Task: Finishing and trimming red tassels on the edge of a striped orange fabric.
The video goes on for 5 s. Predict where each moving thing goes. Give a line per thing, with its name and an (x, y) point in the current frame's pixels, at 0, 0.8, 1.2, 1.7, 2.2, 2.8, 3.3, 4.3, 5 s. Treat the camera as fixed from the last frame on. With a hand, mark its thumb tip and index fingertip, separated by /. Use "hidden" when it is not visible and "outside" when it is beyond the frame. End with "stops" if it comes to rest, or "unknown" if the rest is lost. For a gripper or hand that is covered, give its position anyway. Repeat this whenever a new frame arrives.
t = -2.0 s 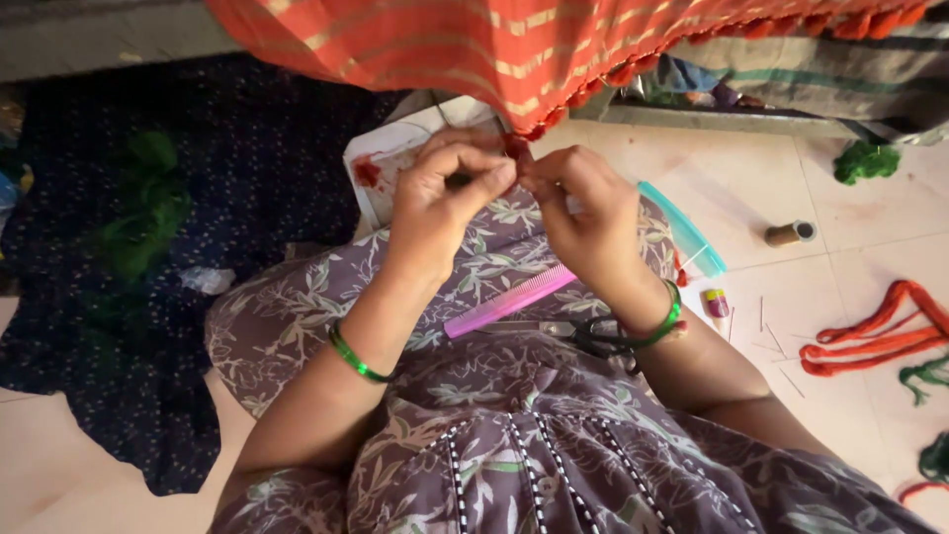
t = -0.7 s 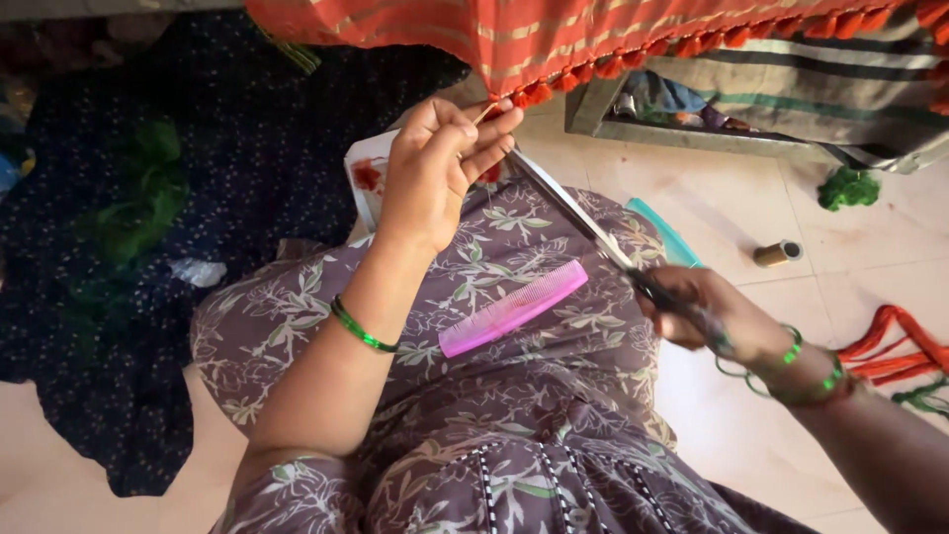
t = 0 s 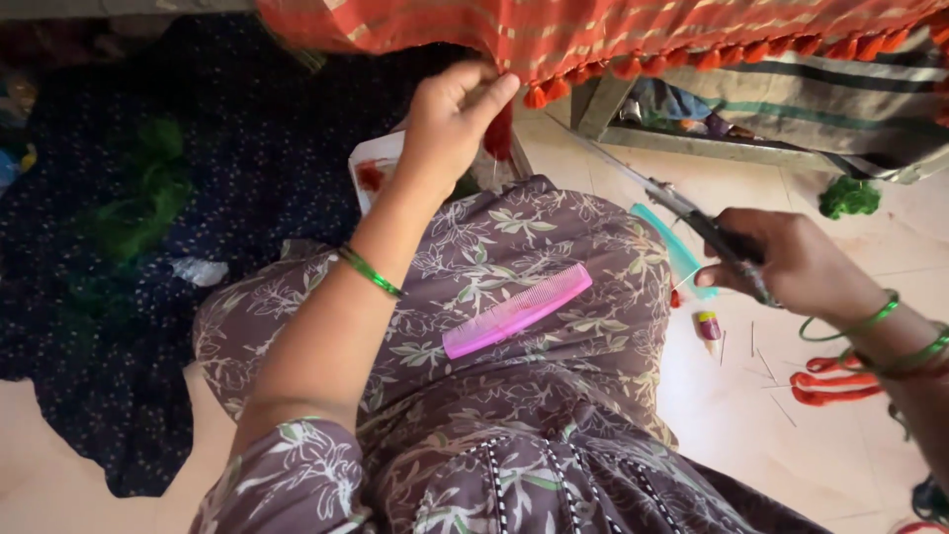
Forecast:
black-handled scissors: (682, 211) (624, 137) (626, 149) (572, 346) stops
striped orange fabric with tassels: (526, 30) (543, 26) (566, 35) (566, 35) (566, 35) (566, 35) (575, 30) (596, 55) (594, 61)
red thread bundle: (500, 133) (504, 164) (512, 154) (434, 294) (444, 223) (528, 211) (533, 203) (544, 186) (522, 191)
left hand: (512, 86)/(511, 92) (514, 133)/(525, 138) (509, 140)/(520, 141) (413, 307)/(428, 312) (390, 233)/(404, 234) (587, 220)/(574, 219) (545, 120)/(532, 58) (524, 152)/(528, 143) (540, 139)/(548, 147)
right hand: (698, 285)/(715, 264) (652, 218)/(707, 167) (656, 224)/(698, 186) (612, 338)/(607, 336) (521, 200)/(508, 190) (604, 164)/(615, 158) (687, 178)/(684, 176) (555, 163)/(544, 163) (541, 163)/(540, 153)

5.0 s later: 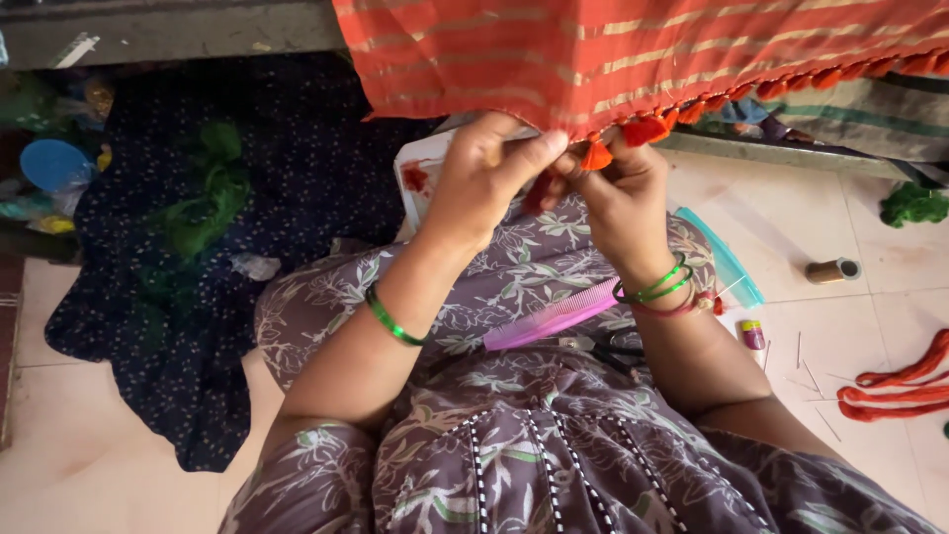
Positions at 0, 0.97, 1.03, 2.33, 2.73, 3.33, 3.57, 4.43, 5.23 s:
pink comb: (555, 317) (555, 317) (555, 317) (555, 317) (555, 317) (555, 317) (564, 307) (664, 133) (564, 307)
striped orange fabric with tassels: (593, 56) (591, 52) (588, 57) (591, 52) (594, 41) (590, 45) (581, 44) (590, 52) (595, 34)
red thread bundle: (541, 190) (570, 180) (575, 176) hidden (552, 163) (556, 166) (507, 177) (518, 172) (546, 166)
left hand: (555, 137)/(564, 146) (572, 123)/(593, 154) (575, 122)/(598, 151) (563, 142)/(568, 126) (552, 147)/(571, 153) (552, 125)/(552, 133) (537, 108)/(542, 113) (550, 107)/(558, 116) (548, 122)/(556, 140)
right hand: (561, 163)/(560, 152) (633, 122)/(644, 126) (645, 108)/(664, 111) unknown

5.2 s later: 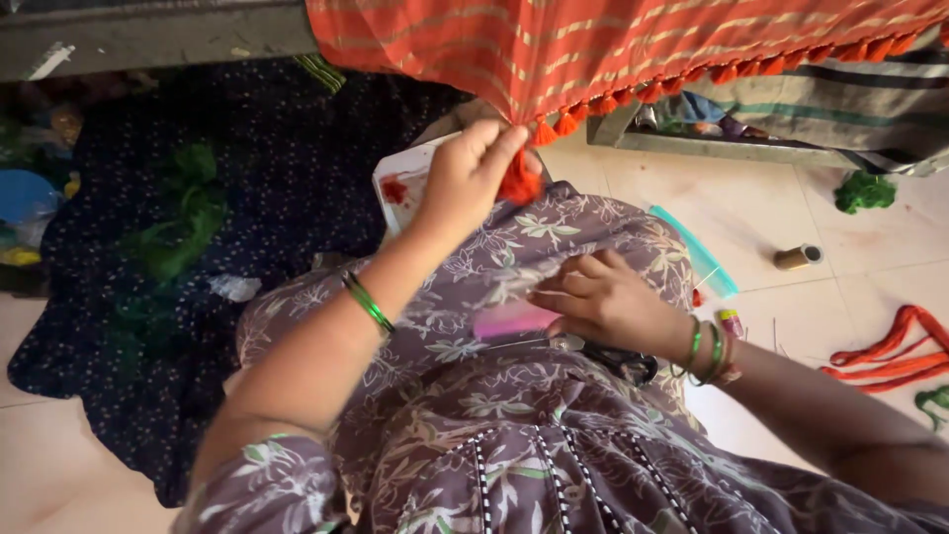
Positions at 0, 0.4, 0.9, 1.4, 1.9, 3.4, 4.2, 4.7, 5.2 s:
pink comb: (543, 313) (538, 332) stops
striped orange fabric with tassels: (556, 47) (574, 56) (550, 83) (542, 81) (551, 41) (543, 71) (560, 61) (578, 48) (623, 37)
red thread bundle: (519, 175) (523, 209) (509, 187) (496, 186) (498, 155) (506, 196) (493, 199) (500, 164) (497, 174)
left hand: (519, 132)/(527, 149) (526, 172)/(528, 166) (521, 124)/(523, 142) (513, 126)/(502, 147) (510, 128)/(508, 123) (508, 138)/(518, 150) (519, 159)/(529, 166) (514, 158)/(517, 165) (509, 141)/(507, 125)
right hand: (558, 305)/(538, 291) (550, 126)/(524, 128) (539, 190)/(496, 202) (514, 245)/(507, 257) (639, 91)/(655, 84) (515, 210)/(517, 164) (553, 149)/(546, 150) (548, 125)/(517, 111) (509, 96)/(518, 88)

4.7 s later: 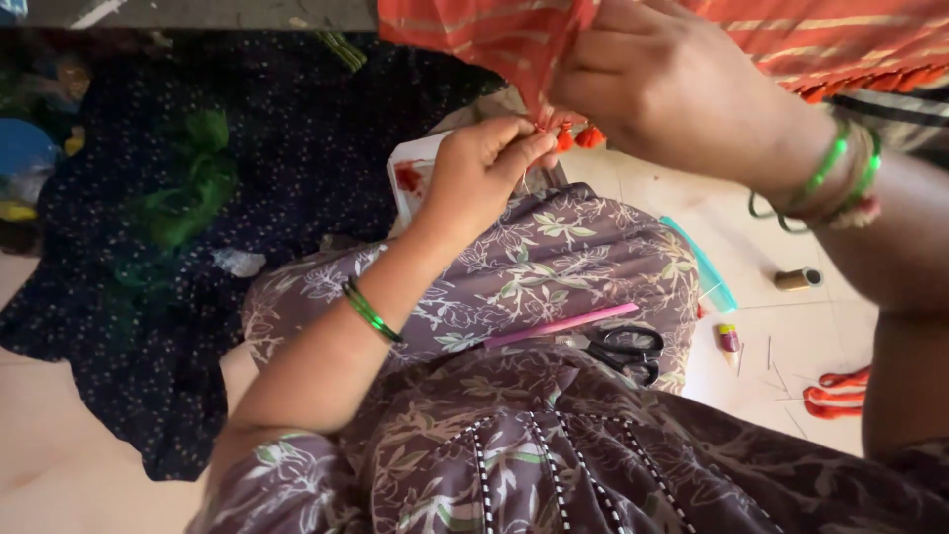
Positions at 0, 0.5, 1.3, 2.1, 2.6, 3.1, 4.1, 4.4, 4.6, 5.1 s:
striped orange fabric with tassels: (623, 33) (676, 22) (640, 43) (686, 27) (631, 37) (683, 21) (616, 37) (612, 42) (616, 45) (611, 38)
red thread bundle: (531, 148) (528, 158) (523, 173) (527, 175) (530, 176) (511, 151) (548, 178) (551, 169) (542, 173) (541, 166)
sewing needle with fine thread: hidden hidden hidden hidden hidden hidden hidden hidden (535, 160) (570, 151)
left hand: (546, 143)/(548, 150) (547, 124)/(545, 107) (550, 136)/(556, 132) (552, 129)/(547, 121) (535, 147)/(537, 133) (547, 135)/(545, 126) (519, 121)/(517, 132) (554, 152)/(544, 147) (530, 142)/(525, 145) (536, 124)/(535, 110)
right hand: (592, 108)/(563, 91) (548, 78)/(559, 70) (590, 143)/(595, 122) (554, 100)/(538, 85) (584, 141)/(578, 117) (555, 107)/(546, 94) (566, 131)/(567, 138) stops

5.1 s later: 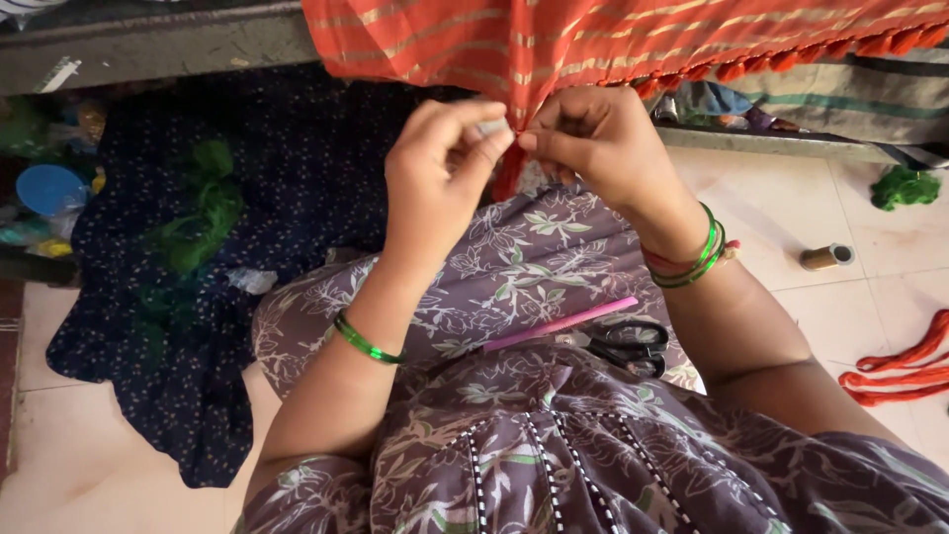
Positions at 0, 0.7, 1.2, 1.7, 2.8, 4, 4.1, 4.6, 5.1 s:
striped orange fabric with tassels: (564, 42) (559, 35) (551, 41) (548, 45) (544, 40) (579, 34) (582, 32) (556, 40) (550, 43)
red thread bundle: (509, 172) hidden hidden (514, 199) (505, 148) (500, 197) (487, 187) (517, 191) (499, 157)
sewing needle with fine thread: (536, 155) (586, 138) hidden hidden hidden hidden hidden (508, 146) (497, 134)
left hand: (497, 132)/(495, 119) (528, 166)/(520, 163) (521, 165)/(516, 155) (497, 150)/(492, 155) (524, 184)/(515, 169) (530, 125)/(562, 93) (522, 128)/(533, 109) (485, 153)/(479, 146) (490, 124)/(479, 128)
right hand: (528, 141)/(533, 147) (536, 138)/(549, 134) (560, 165)/(539, 152) (529, 153)/(500, 125) (527, 161)/(527, 160) (524, 159)/(522, 145) (528, 155)/(522, 140) (535, 147)/(538, 134) (545, 146)/(529, 140)

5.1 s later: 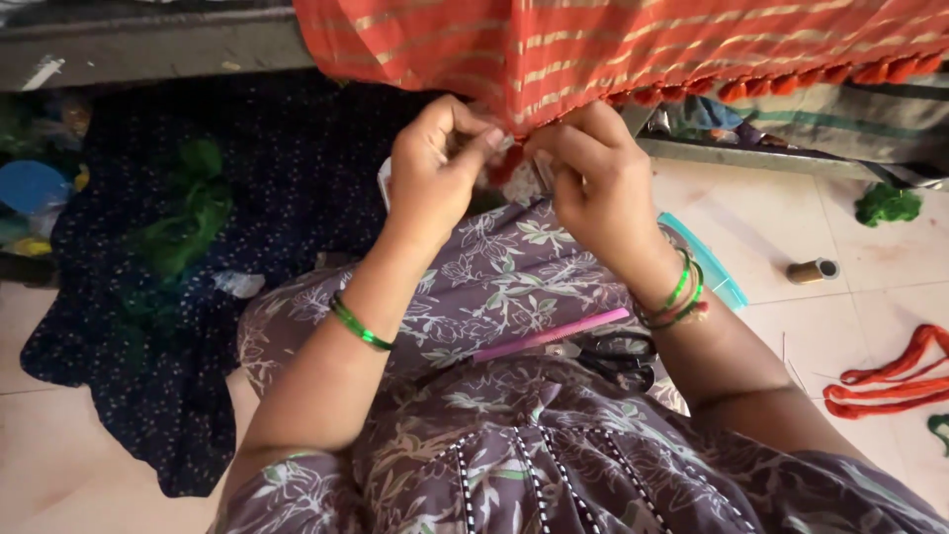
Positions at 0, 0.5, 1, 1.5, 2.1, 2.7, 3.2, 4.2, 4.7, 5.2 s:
striped orange fabric with tassels: (560, 50) (558, 49) (563, 44) (560, 56) (556, 48) (537, 48) (539, 48) (539, 50) (541, 58) (537, 50)
red thread bundle: (506, 163) (509, 182) (512, 201) (497, 183) (523, 171) (492, 159) (490, 189) (498, 169) (496, 192) (500, 162)
sewing needle with fine thread: (505, 141) (495, 129) (486, 119) hidden hidden (519, 150) (513, 146) (497, 138) (511, 141) (523, 145)
left hand: (496, 130)/(485, 133) (526, 160)/(523, 146) (492, 154)/(494, 153) (514, 150)/(509, 156) (501, 133)/(484, 143) (477, 169)/(473, 154) (484, 162)/(478, 158) (480, 143)/(478, 146) (482, 127)/(468, 133) (491, 127)/(486, 130)
right hand: (552, 154)/(537, 147) (550, 149)/(545, 140) (521, 147)/(513, 123) (541, 160)/(534, 137) (557, 148)/(570, 147) (540, 165)/(548, 158) (521, 152)/(511, 136) (524, 161)/(534, 130) (551, 155)/(549, 151) (551, 172)/(538, 164)

